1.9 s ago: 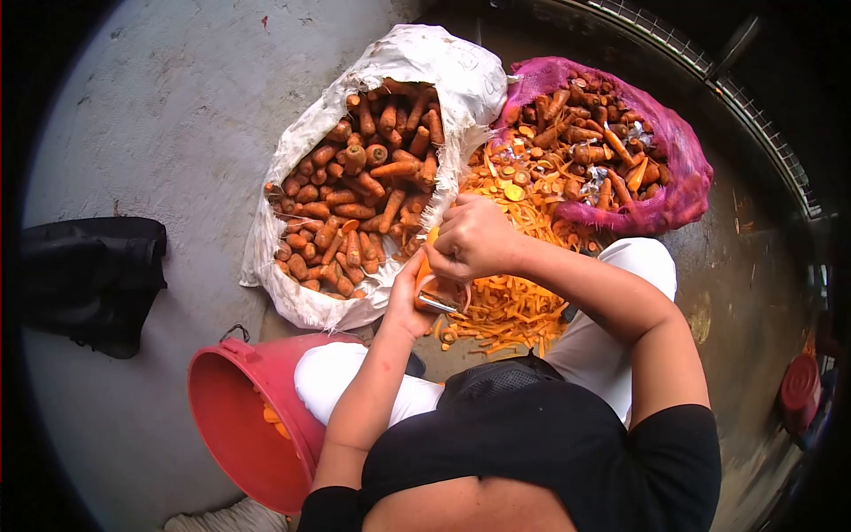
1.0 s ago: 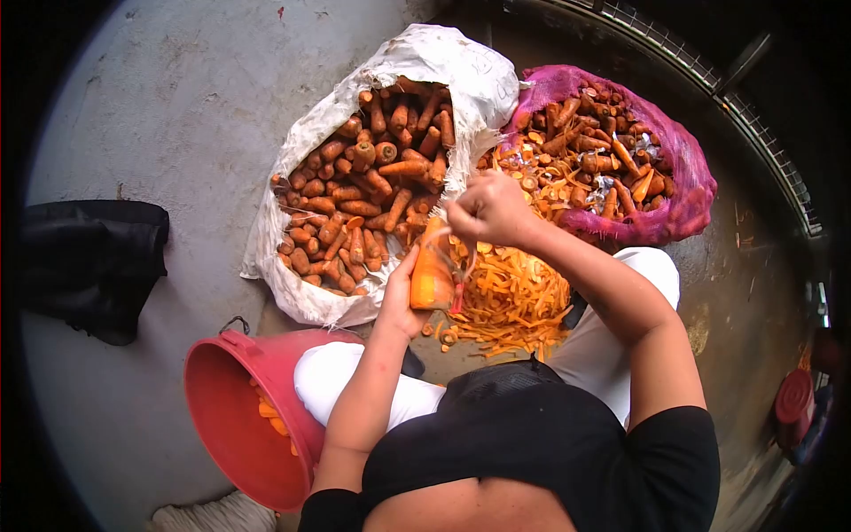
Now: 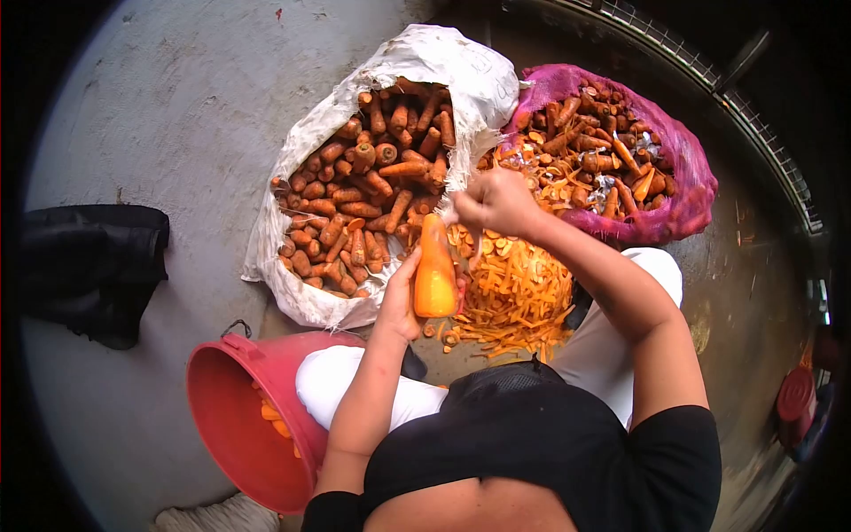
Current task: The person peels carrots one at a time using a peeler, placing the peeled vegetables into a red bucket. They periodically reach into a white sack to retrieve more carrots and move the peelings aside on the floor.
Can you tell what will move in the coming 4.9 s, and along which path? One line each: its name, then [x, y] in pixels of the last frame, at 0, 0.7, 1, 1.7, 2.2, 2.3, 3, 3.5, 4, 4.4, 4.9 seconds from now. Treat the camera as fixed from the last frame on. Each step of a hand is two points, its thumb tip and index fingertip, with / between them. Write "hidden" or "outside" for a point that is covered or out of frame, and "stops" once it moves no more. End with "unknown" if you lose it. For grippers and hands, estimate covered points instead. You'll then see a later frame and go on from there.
large carrot: [435, 270] [452, 297] [438, 275] [455, 292] [435, 269] [439, 269] [434, 273] [440, 280] [434, 273] [437, 275] [438, 280]
pale pink Y-peeler: [459, 223] [508, 168] [462, 225] [481, 180] [456, 282] [457, 294] [460, 207] [456, 297] [472, 193] [459, 292] [484, 172]
left hand: [414, 246]/[446, 249] [433, 265]/[470, 278] [420, 249]/[450, 253] [439, 267]/[471, 278] [422, 248]/[453, 249] [428, 249]/[458, 255] [412, 251]/[445, 255] [432, 255]/[462, 256] [414, 251]/[449, 256] [425, 255]/[453, 255] [418, 261]/[451, 263]
right hand: [456, 196]/[469, 219] [514, 150]/[530, 166] [463, 191]/[475, 210] [500, 167]/[511, 185] [451, 241]/[472, 252] [451, 251]/[475, 262] [470, 178]/[482, 202] [448, 255]/[473, 263] [476, 164]/[486, 190] [448, 253]/[474, 260] [496, 150]/[500, 173]

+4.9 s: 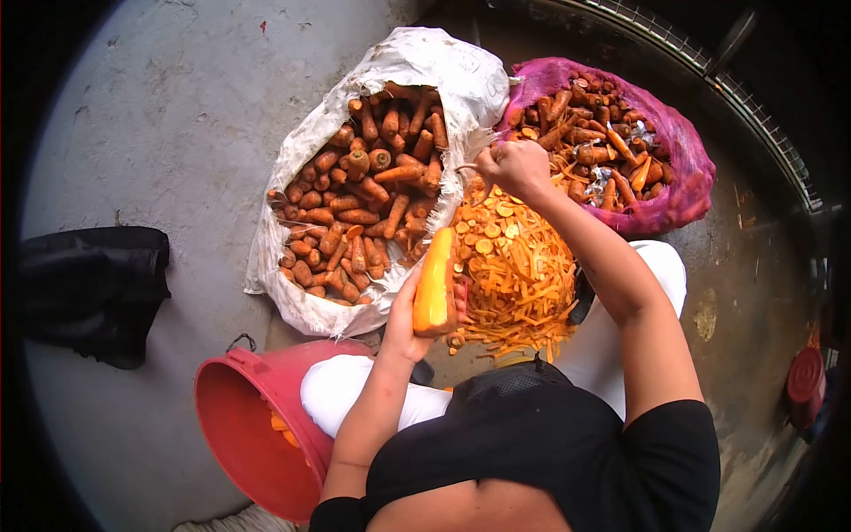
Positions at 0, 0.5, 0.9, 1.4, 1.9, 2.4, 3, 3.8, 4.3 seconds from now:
pale pink Y-peeler: [476, 173] [457, 298] [485, 156] [457, 296] [485, 150] [463, 300] [468, 170] [479, 167] [465, 277]
right hand: [487, 150]/[492, 172] [444, 258]/[471, 262] [495, 135]/[507, 156] [446, 258]/[470, 263] [502, 130]/[510, 152] [449, 263]/[477, 267] [478, 149]/[491, 172] [490, 142]/[501, 168] [454, 237]/[477, 248]

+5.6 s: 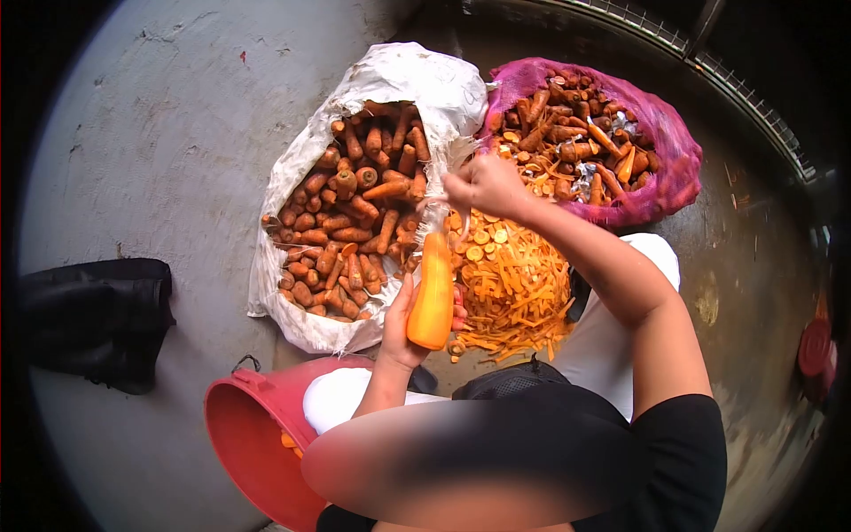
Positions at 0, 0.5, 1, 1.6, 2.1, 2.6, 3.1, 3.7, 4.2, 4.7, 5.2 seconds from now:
large carrot: [432, 295] [434, 292] [429, 292] [441, 311] [422, 286] [441, 312] [428, 291] [438, 303] [430, 297] [438, 305] [426, 291]
pale pink Y-peeler: [437, 207] [447, 287] [437, 233] [470, 182] [443, 317] [474, 180] [441, 298] [460, 216] [441, 288] [448, 248] [441, 248]
left hand: [408, 277]/[447, 275] [415, 276]/[446, 275] [405, 277]/[440, 272] [418, 288]/[458, 291] [406, 271]/[435, 265] [416, 290]/[460, 291] [401, 274]/[440, 272] [409, 281]/[454, 287] [403, 274]/[438, 270] [412, 279]/[446, 275] [402, 270]/[438, 267]
right hand: [450, 183]/[463, 204] [438, 244]/[466, 253] [433, 204]/[451, 221] [467, 159]/[489, 175] [428, 280]/[460, 284] [473, 159]/[494, 173] [432, 261]/[463, 270] [458, 178]/[471, 198] [430, 255]/[456, 262] [443, 211]/[460, 227] [436, 207]/[456, 224]

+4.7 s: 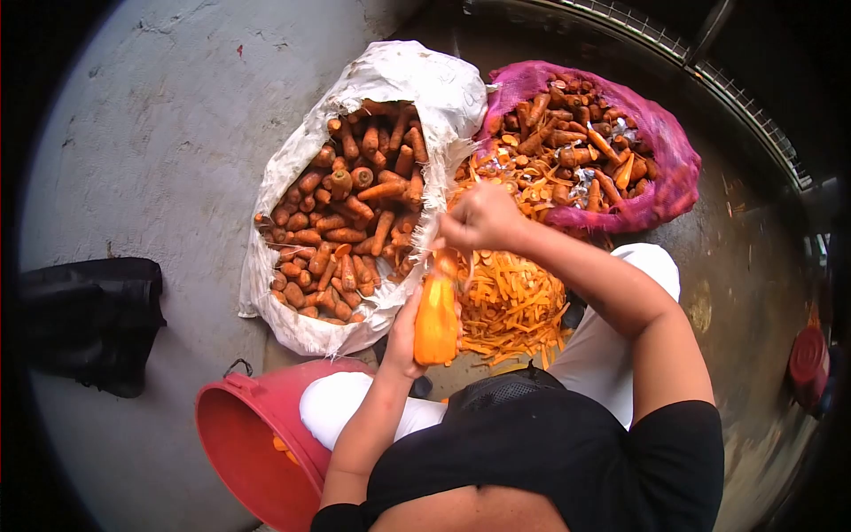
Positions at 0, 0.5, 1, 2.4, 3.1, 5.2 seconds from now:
large carrot: [437, 314] [426, 299] [443, 310] [439, 318] [438, 289] [412, 280]
pale pink Y-peeler: [449, 257] [444, 257] [460, 218] [483, 200] [445, 313] [475, 194]
left hand: [411, 287]/[446, 283] [401, 278]/[439, 275] [422, 289]/[451, 283] [413, 297]/[444, 285] [422, 277]/[442, 268] [421, 269]/[421, 267]
right hand: [446, 218]/[462, 235] [440, 215]/[459, 232] [462, 188]/[481, 201] [483, 177]/[500, 187] [438, 281]/[464, 284] [463, 203]/[484, 215]

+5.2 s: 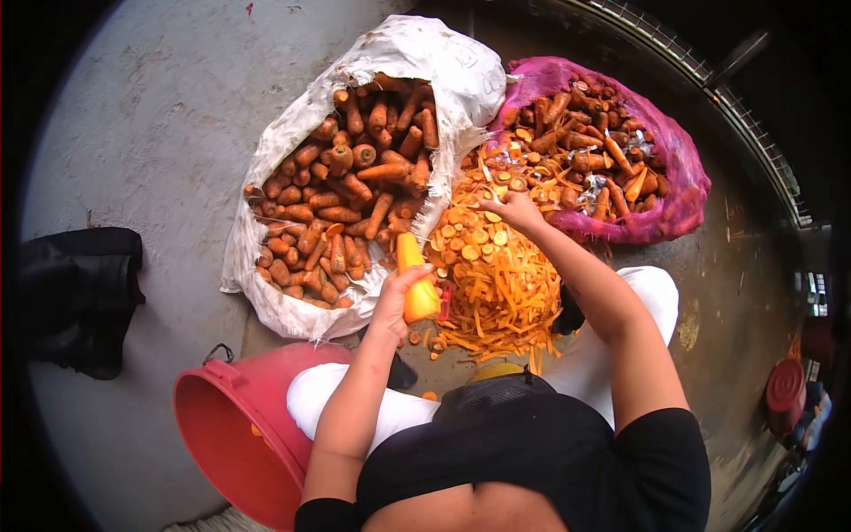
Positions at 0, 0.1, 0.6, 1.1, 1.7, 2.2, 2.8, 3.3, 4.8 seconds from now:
large carrot: [416, 278] [410, 273] [387, 271] [373, 275] [374, 274] [372, 268] [422, 292] [450, 334] [428, 332]
pale pink Y-peeler: [489, 190] [491, 193] [473, 230] [487, 230] stops
small red-handled knife: [445, 302] [445, 302] [445, 302] [433, 293] [439, 288] [436, 279] [472, 334] [495, 377] [455, 381]
left hand: [429, 268]/[427, 265] [429, 264]/[420, 259] [368, 247]/[389, 255] [351, 253]/[379, 261] [356, 254]/[379, 249] [358, 251]/[368, 250] [411, 293]/[416, 267] [476, 360]/[469, 317] [431, 343]/[419, 313]
right hand: [477, 199]/[495, 213] [488, 214]/[506, 222] [481, 254]/[472, 236] [455, 288]/[443, 276] [449, 307]/[447, 298] [467, 296]/[443, 277] [465, 247]/[452, 256] [477, 311]/[469, 270] [469, 338]/[473, 333]

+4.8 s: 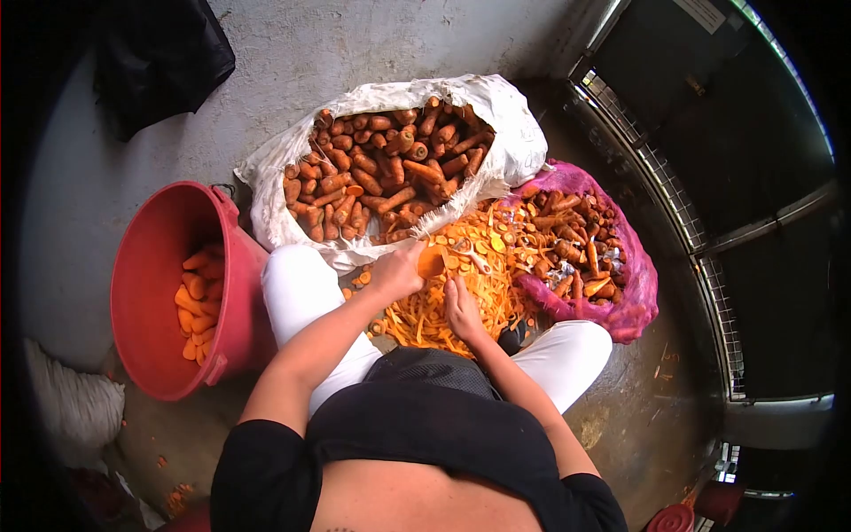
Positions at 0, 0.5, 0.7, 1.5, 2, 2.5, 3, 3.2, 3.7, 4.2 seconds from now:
large carrot: [418, 267] [416, 260] [416, 262] [413, 273] [415, 270] [413, 273] [413, 281] [414, 285] [426, 308] [430, 269]
small red-handled knife: [448, 275] [445, 272] [445, 271] [439, 274] [441, 279] [441, 277] [442, 278] [442, 280] [454, 280] [465, 279]
left hand: [416, 276]/[420, 250] [410, 264]/[415, 246] [410, 269]/[416, 248] [411, 279]/[418, 252] [414, 281]/[418, 254] [418, 282]/[418, 257] [423, 293]/[427, 276] [421, 298]/[427, 286] [424, 326]/[441, 313] [436, 283]/[432, 249]
right hand: [449, 282]/[448, 287] [446, 279]/[445, 288] [445, 279]/[444, 289] [442, 282]/[443, 291] [442, 283]/[443, 291] [443, 283]/[444, 290] [445, 287]/[445, 291] [445, 291]/[445, 293] [446, 288]/[442, 286] [451, 279]/[454, 265]

